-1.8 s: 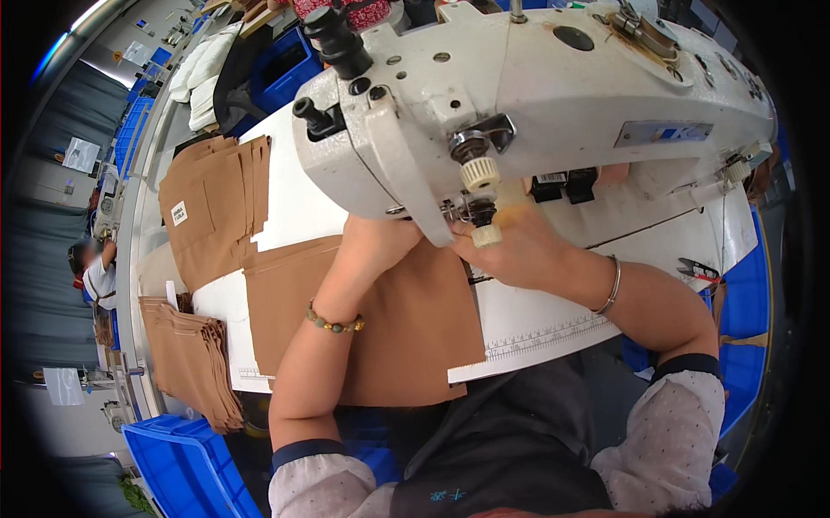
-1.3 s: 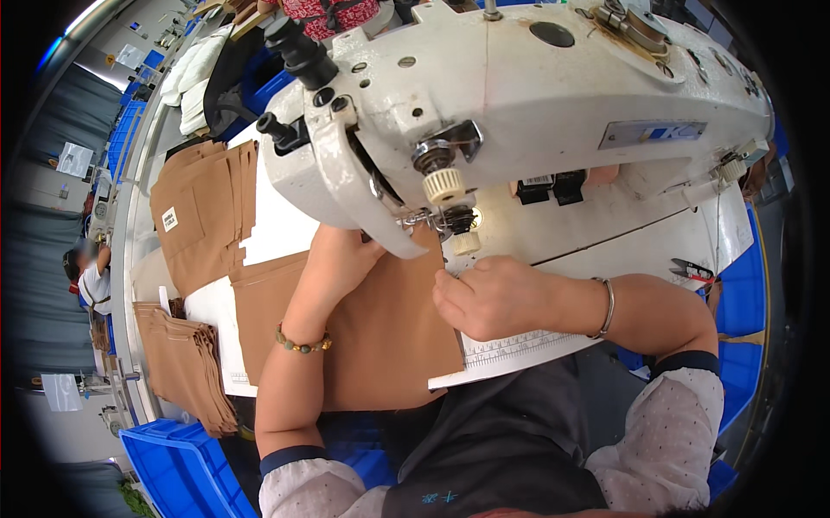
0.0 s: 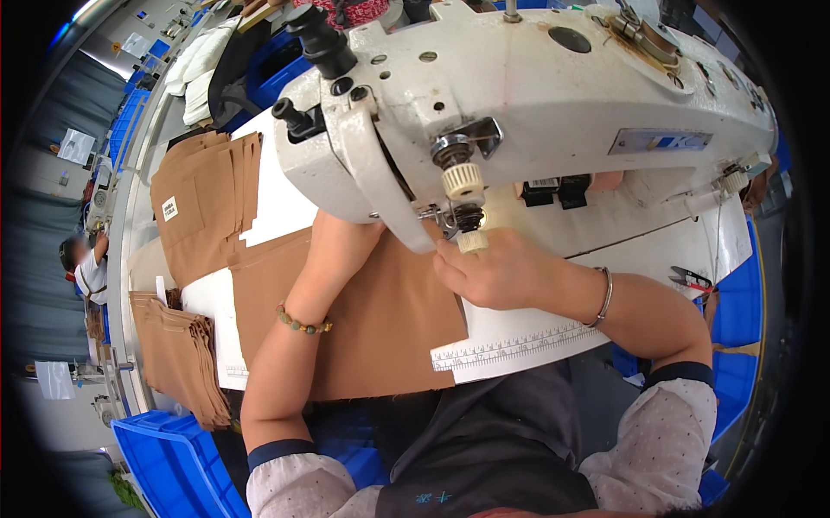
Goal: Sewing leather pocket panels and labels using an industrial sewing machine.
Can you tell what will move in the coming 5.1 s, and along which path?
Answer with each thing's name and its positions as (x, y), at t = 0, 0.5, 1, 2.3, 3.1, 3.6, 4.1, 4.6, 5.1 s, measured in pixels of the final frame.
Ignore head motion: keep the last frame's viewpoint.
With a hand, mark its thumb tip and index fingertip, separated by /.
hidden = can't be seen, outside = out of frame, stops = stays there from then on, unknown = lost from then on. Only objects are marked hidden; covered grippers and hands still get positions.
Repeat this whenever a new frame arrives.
brown fabric pouch panels: (357, 311) (342, 306) (337, 297) stops
black printed label: hidden hidden hidden (430, 314) (425, 256) (428, 261) (433, 285) (407, 374) (450, 341)
black printed label: hidden hidden hidden (514, 246) (435, 258) (438, 262) hidden hidden hidden
left hand: (390, 211)/(385, 194) (287, 237)/(283, 235) (320, 266)/(304, 246) (438, 296)/(446, 288) (409, 269)/(404, 248) (416, 270)/(413, 256) (430, 275)/(422, 262) (411, 376)/(403, 370) (454, 344)/(451, 338)
right hand: (459, 272)/(469, 272) (466, 308)/(453, 294) (546, 205)/(551, 197) (531, 288)/(528, 273) (470, 257)/(468, 248) (468, 266)/(466, 252) (464, 281)/(464, 272) (466, 331)/(452, 321) (440, 301)/(441, 283)

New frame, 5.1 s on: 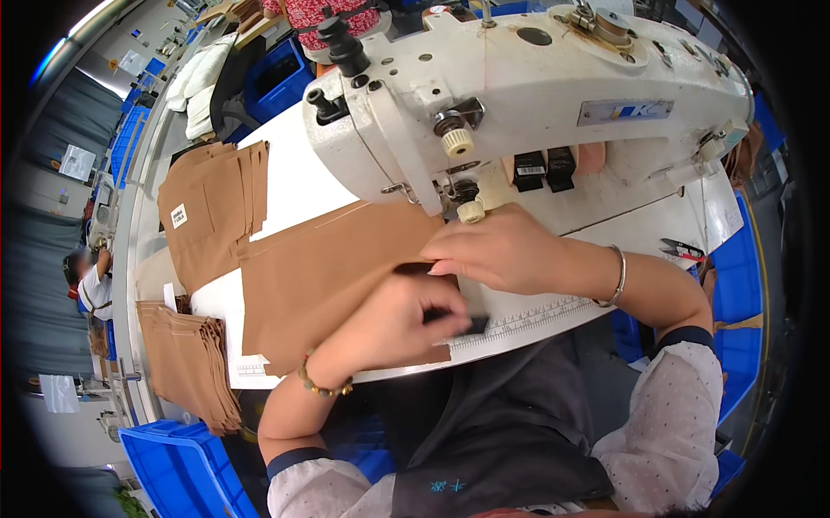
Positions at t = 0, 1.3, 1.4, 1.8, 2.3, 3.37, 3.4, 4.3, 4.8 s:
brown fabric pouch panels: (345, 282) (350, 290) (349, 291) (352, 294) (348, 293) (349, 285) (348, 284) (353, 287) (344, 263)
black printed label: (456, 321) (428, 252) (428, 252) (410, 252) (409, 251) hidden hidden hidden hidden
left hand: (460, 322)/(457, 317) (419, 243)/(409, 242) (418, 243)/(408, 241) (407, 232)/(393, 231) (354, 217)/(345, 211) (412, 297)/(434, 259) (413, 297)/(435, 259) (430, 300)/(446, 259) (418, 265)/(435, 224)
right hand: (444, 281)/(445, 265) (471, 309)/(464, 296) (468, 295)/(461, 285) (468, 268)/(457, 258) (466, 265)/(456, 255) (466, 267)/(468, 264) (466, 267)/(467, 264) (474, 262)/(455, 249) (471, 236)/(466, 230)

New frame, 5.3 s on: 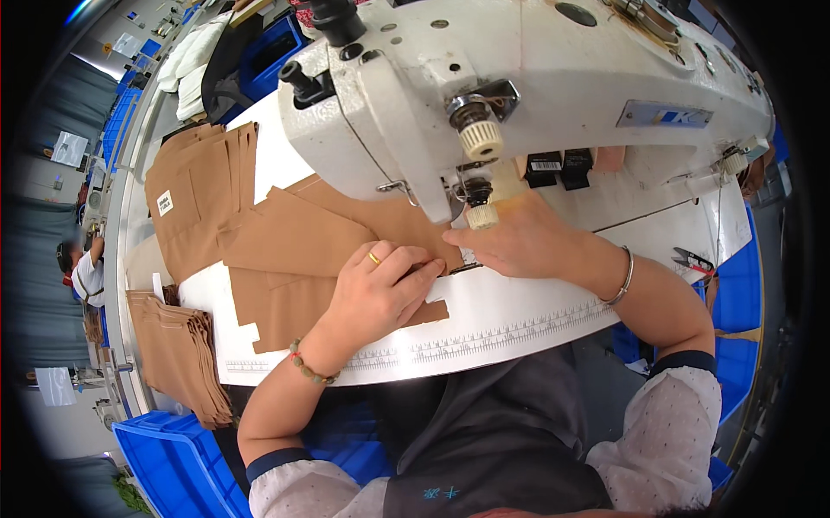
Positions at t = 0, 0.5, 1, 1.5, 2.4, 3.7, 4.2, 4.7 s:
brown fabric pouch panels: (337, 259) (335, 259) (320, 236) (307, 219) (360, 315) (367, 308) stops
left hand: (424, 281)/(439, 265) (423, 276)/(435, 265) (409, 246)/(433, 231) (395, 216)/(412, 204) (406, 280)/(402, 261) (419, 230)/(407, 227) (418, 228)/(404, 227) (411, 251)/(426, 231)
right hand: (476, 244)/(463, 239) (482, 272)/(465, 268) (475, 242)/(461, 235) (477, 243)/(472, 237) (447, 295)/(445, 275) (454, 294)/(448, 278) (454, 291)/(450, 278) (456, 291)/(455, 282)

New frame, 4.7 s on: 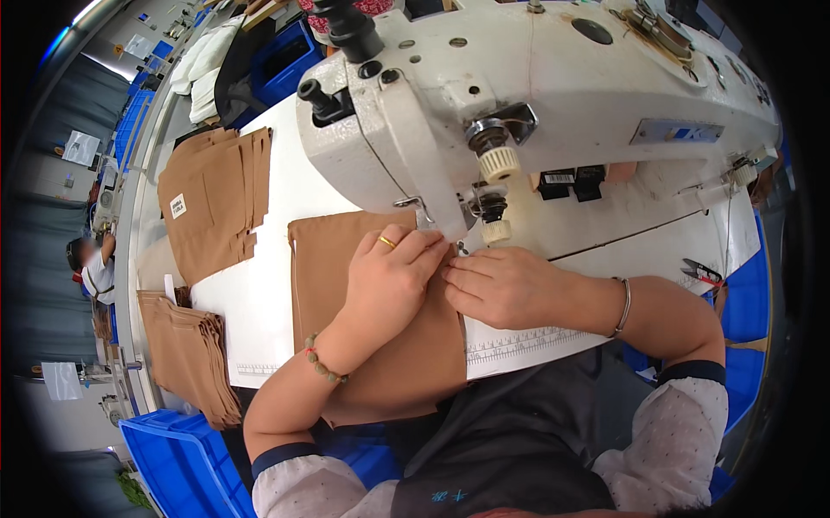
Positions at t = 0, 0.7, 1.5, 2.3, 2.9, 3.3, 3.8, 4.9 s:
brown fabric pouch panels: (379, 319) (387, 318) (389, 318) (401, 333) (399, 336) (398, 327) (395, 329) (378, 288)
left hand: (424, 260)/(439, 241) (426, 255)/(445, 226) (452, 415)/(466, 403) (465, 429)/(484, 423) (462, 426)/(474, 423) (316, 392)/(316, 387) (324, 396)/(325, 401) (308, 309)/(301, 323)
right hand: (468, 301)/(467, 292) (476, 284)/(473, 276) (476, 381)/(486, 362) (490, 427)/(483, 434) (500, 431)/(500, 428) (496, 438)/(498, 434) (503, 435)/(503, 428) (493, 350)/(503, 346)

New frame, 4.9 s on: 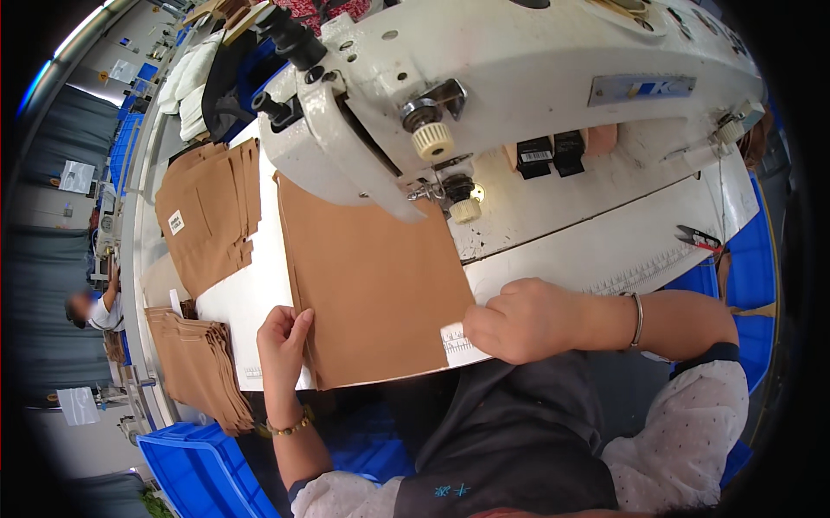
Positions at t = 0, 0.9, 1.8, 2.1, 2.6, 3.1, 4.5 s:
brown fabric pouch panels: (371, 282) (348, 237) (323, 221) (311, 207) (319, 238) (340, 292) (352, 287)
left hand: (307, 309)/(302, 323) (297, 243)/(287, 253) (401, 238)/(423, 212) (392, 221)/(402, 203) (377, 249)/(352, 237) (420, 251)/(403, 216) (426, 202)/(408, 199)
right hand: (489, 333)/(498, 329) (454, 246)/(462, 245) (469, 241)/(463, 232) (465, 236)/(477, 230) (459, 296)/(443, 277) (463, 328)/(439, 297) (463, 283)/(460, 275)

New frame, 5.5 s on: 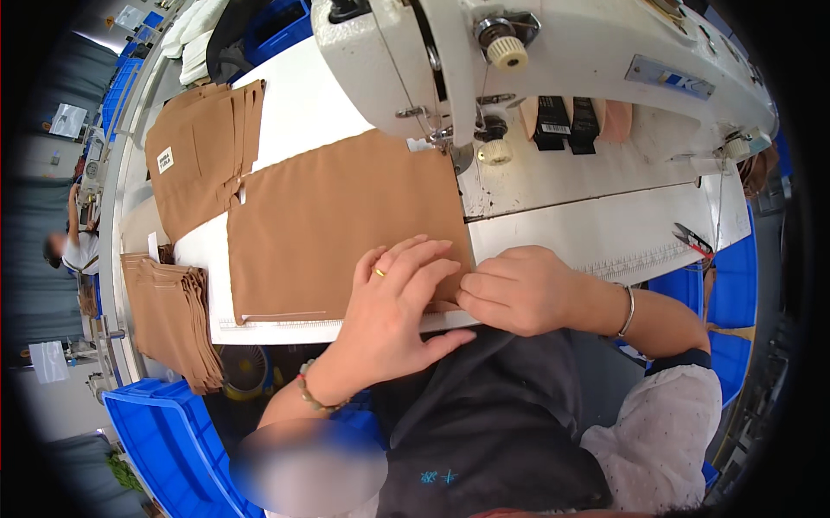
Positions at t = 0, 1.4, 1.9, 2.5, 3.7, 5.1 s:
brown fabric pouch panels: (348, 231) (344, 207) (325, 190) (316, 182) (298, 173) (375, 314)
left hand: (460, 318)/(453, 267) (441, 262)/(452, 250) (433, 210)/(439, 203) (418, 204)/(439, 187) (416, 170)/(427, 162) (261, 298)/(257, 282)
right hand: (483, 307)/(470, 295) (483, 264)/(488, 259) (471, 212)/(478, 209) (475, 199)/(475, 191) (477, 188)/(477, 186) (498, 277)/(467, 235)

